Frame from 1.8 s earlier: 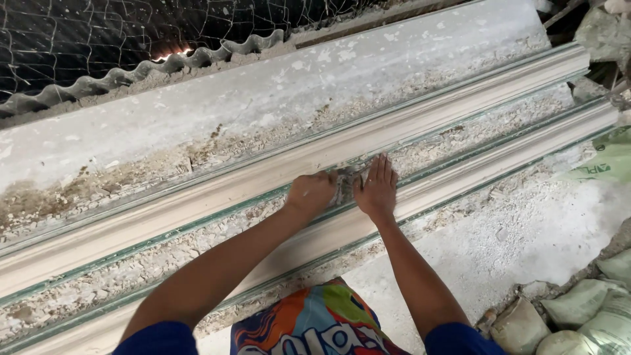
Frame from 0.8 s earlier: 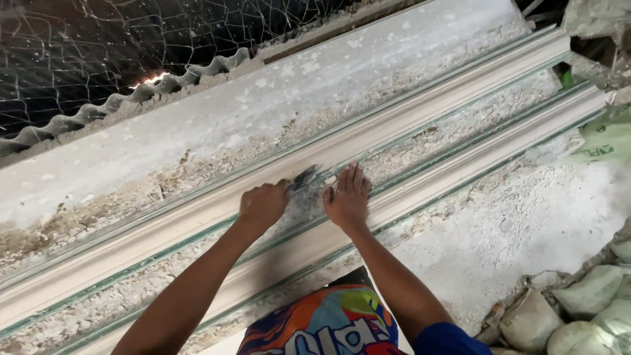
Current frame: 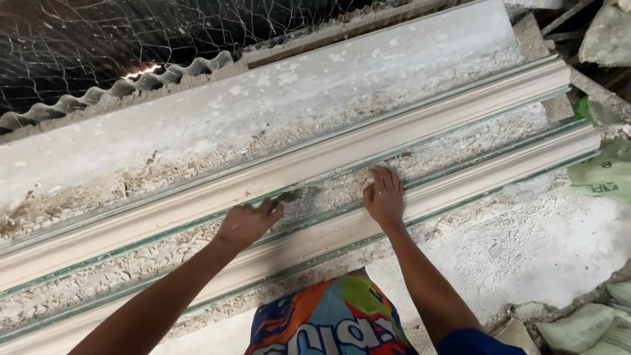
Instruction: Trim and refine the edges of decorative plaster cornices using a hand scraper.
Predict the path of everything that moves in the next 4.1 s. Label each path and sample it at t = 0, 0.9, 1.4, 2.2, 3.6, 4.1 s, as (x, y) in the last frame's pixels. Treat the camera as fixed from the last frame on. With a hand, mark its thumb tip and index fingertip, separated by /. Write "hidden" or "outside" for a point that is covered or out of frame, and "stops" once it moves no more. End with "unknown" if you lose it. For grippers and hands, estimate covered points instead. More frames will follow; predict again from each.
metal hand scraper: (288, 196) (300, 193) (301, 189) (314, 184) (324, 184) (337, 178)
left hand: (258, 212)/(276, 201) (285, 201)/(293, 198) (280, 206)/(291, 199) (297, 200)/(307, 192) (311, 194)/(320, 191) (325, 189)/(332, 184)
right hand: (371, 183)/(369, 168) (370, 179)/(379, 158) (371, 179)/(381, 158) (372, 178)/(381, 158) (379, 178)/(388, 159) (381, 177)/(389, 158)

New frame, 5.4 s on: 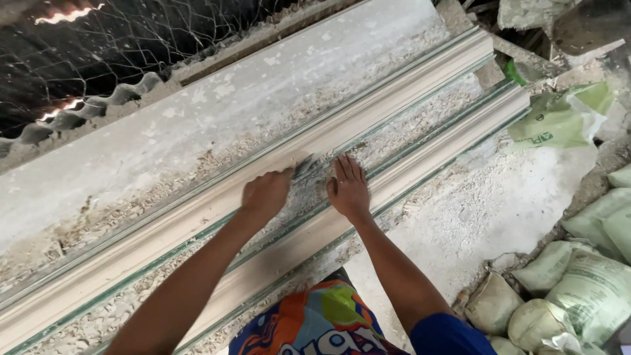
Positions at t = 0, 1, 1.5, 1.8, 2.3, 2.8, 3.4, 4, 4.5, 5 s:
metal hand scraper: (301, 166) (326, 153) (344, 149) (339, 157) (339, 158) (361, 139) (370, 137) (361, 148) (365, 152) (367, 145)
left hand: (284, 189)/(291, 178) (312, 168)/(313, 165) (335, 159)/(332, 159) (330, 168)/(329, 164) (328, 172)/(330, 163) (351, 154)/(353, 149) (359, 146)/(359, 148) (347, 162)/(348, 152) (348, 166)/(357, 156) (378, 162)/(380, 159)
right hand: (332, 181)/(336, 160) (337, 183)/(339, 167) (409, 149)/(407, 134) (410, 142)/(411, 123) (409, 144)/(411, 123) (411, 142)/(414, 121) (413, 141)/(417, 122) (415, 138)/(418, 117) (433, 127)/(436, 108) (432, 125)/(434, 107)

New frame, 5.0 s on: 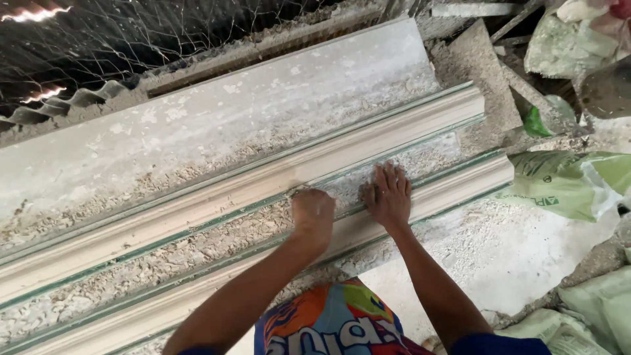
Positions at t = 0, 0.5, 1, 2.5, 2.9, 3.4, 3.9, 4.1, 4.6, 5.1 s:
metal hand scraper: (299, 190) (284, 197) (302, 183) (302, 182) (298, 189) (315, 178) (319, 181) (327, 175) (324, 184) (330, 183)
left hand: (307, 211)/(310, 208) (256, 213)/(274, 202) (306, 202)/(303, 200) (284, 189)/(286, 188) (277, 200)/(284, 192) (293, 189)/(301, 182) (300, 192)/(307, 188) (312, 185)/(316, 183) (302, 197)/(309, 190) (315, 184)/(318, 180)

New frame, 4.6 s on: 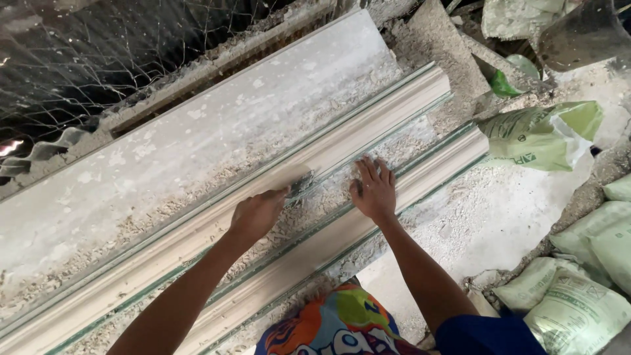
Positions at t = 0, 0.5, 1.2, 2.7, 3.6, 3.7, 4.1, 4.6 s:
metal hand scraper: (299, 184) (303, 183) (306, 186) (330, 170) (372, 144) (365, 146) (370, 149) (384, 140)
left hand: (281, 202)/(287, 194) (288, 187)/(292, 182) (290, 197)/(296, 188) (322, 182)/(324, 179) (359, 154)/(359, 151) (350, 159)/(354, 155) (357, 160)/(361, 155) (369, 154)/(372, 148)
right hand: (352, 183)/(356, 161) (349, 187)/(350, 165) (347, 191)/(350, 169) (370, 180)/(377, 154) (416, 138)/(422, 115) (417, 137)/(423, 114) (424, 138)/(430, 114) (429, 135)/(439, 112)

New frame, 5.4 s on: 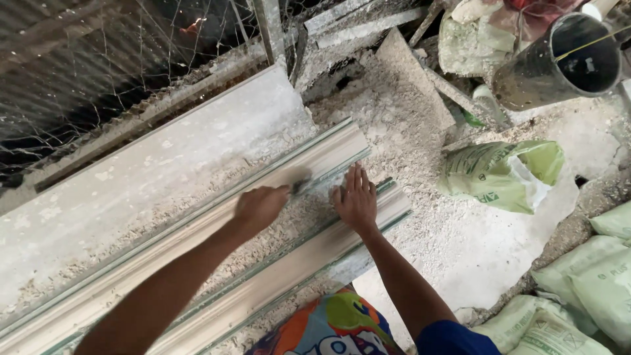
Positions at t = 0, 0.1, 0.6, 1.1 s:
metal hand scraper: (300, 185) (313, 178) stops
left hand: (282, 199)/(286, 198) (297, 191)/(300, 191) (303, 189)/(307, 189) (303, 190)/(306, 188)

